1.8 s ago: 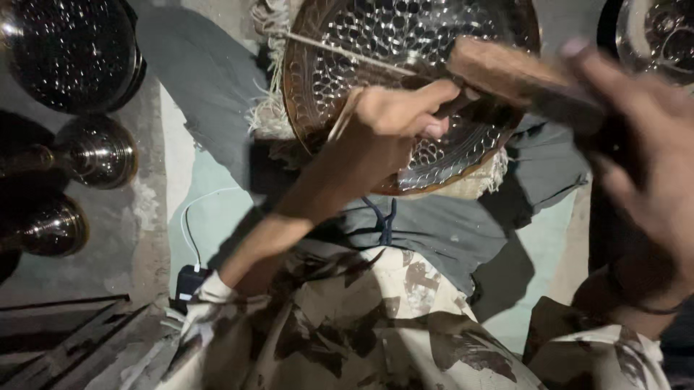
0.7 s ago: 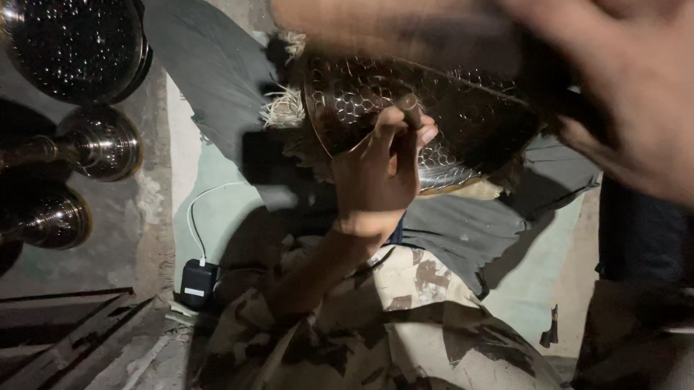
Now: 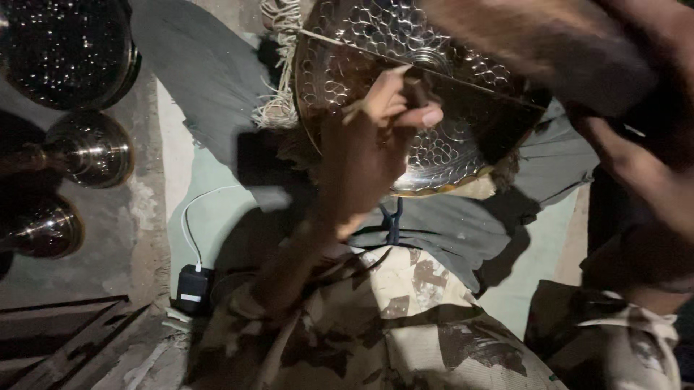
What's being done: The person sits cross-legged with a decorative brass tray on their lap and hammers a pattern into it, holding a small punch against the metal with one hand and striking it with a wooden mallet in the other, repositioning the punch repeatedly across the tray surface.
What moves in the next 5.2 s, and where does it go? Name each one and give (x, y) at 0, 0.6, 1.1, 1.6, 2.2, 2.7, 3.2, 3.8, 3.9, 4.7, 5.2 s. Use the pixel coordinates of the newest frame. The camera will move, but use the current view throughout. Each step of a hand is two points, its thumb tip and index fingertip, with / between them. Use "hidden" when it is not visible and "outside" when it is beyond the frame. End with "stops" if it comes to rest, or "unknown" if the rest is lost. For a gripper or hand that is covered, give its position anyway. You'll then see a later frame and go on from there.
small metal punch: (414, 91) (508, 132) (498, 146) (479, 96) (407, 105) (380, 116) (503, 116) (503, 148) (503, 146) (489, 147) (480, 148)
flat wooden mallet: (553, 46) (617, 170) (564, 177) (642, 115) (453, 60) (406, 24) (640, 173) (600, 189) (607, 184) (598, 209) (526, 194)
left hand: (427, 102)/(421, 95) (478, 134)/(512, 115) (487, 140)/(516, 129) (461, 111)/(476, 85) (406, 112)/(406, 91) (405, 121)/(401, 108) (478, 121)/(514, 101) (478, 142)/(518, 128) (483, 142)/(521, 125) (482, 144)/(495, 128) (491, 136)/(526, 131)
right hand: (576, 139)/(593, 49) (561, 194)/(654, 168) (557, 195)/(643, 175) (596, 145)/(630, 96) (543, 91)/(510, 28) (538, 110)/(492, 41) (576, 178)/(679, 155) (543, 199)/(597, 181) (557, 201)/(625, 187) (518, 205)/(581, 187) (497, 210)/(553, 183)

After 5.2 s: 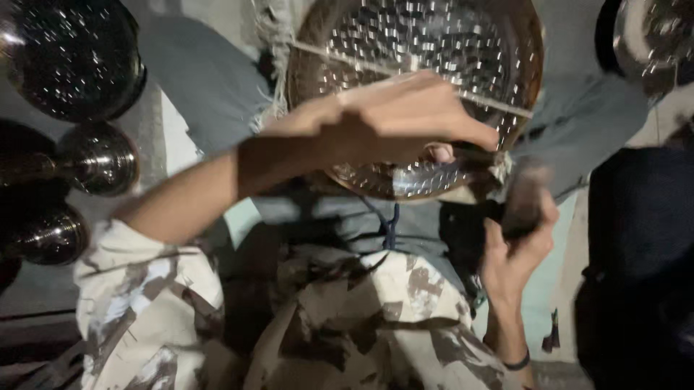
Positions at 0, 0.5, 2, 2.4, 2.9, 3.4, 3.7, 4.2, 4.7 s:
small metal punch: (475, 155) (448, 99) (363, 103) (288, 169) (312, 98) (281, 125) (283, 97) (397, 103) (472, 105)
flat wooden mallet: (525, 200) (584, 131) (590, 162) (530, 136) (586, 82) (621, 77) (589, 122) (628, 141) (592, 135)
left hand: (485, 142)/(519, 137) (436, 123)/(411, 118) (369, 112)/(393, 104) (323, 167)/(317, 156) (349, 118)/(348, 100) (318, 133)/(312, 124) (311, 107)/(303, 96) (407, 120)/(425, 107) (437, 106)/(483, 86)
right hand: (497, 217)/(551, 189) (548, 172)/(600, 135) (512, 178)/(557, 158) (491, 159)/(527, 128) (516, 105)/(561, 71) (537, 114)/(576, 103) (534, 135)/(564, 126) (549, 144)/(590, 134) (525, 155)/(578, 138)

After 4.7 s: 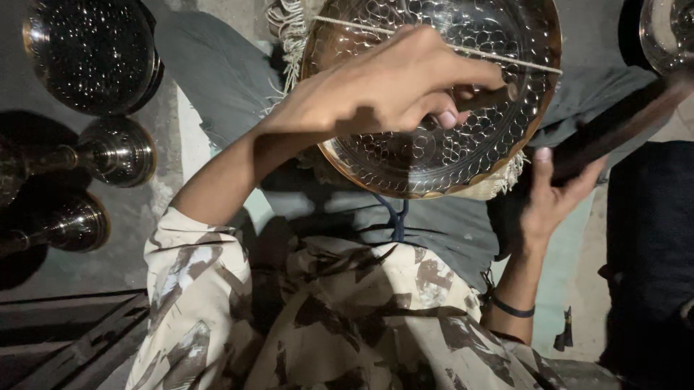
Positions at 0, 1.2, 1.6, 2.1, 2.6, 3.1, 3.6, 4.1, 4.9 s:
small metal punch: (486, 99) (485, 150) (481, 123) (479, 92) (466, 101) (475, 148) (433, 88) (442, 86) (472, 100)
flat wooden mallet: (613, 130) (556, 198) (602, 172) (637, 102) (607, 150) (573, 202) (642, 160) (660, 94) (626, 182)
left hand: (450, 99)/(497, 79) (486, 132)/(511, 128) (456, 112)/(499, 104) (460, 98)/(485, 68) (475, 114)/(504, 81) (446, 146)/(486, 132) (428, 108)/(429, 107) (416, 98)/(433, 78) (460, 123)/(486, 72)
right hand: (541, 151)/(598, 133) (507, 204)/(573, 182) (554, 187)/(651, 156) (591, 152)/(666, 88) (580, 179)/(613, 143) (535, 209)/(603, 186) (581, 162)/outside (641, 95)/(657, 56) (582, 171)/(679, 175)

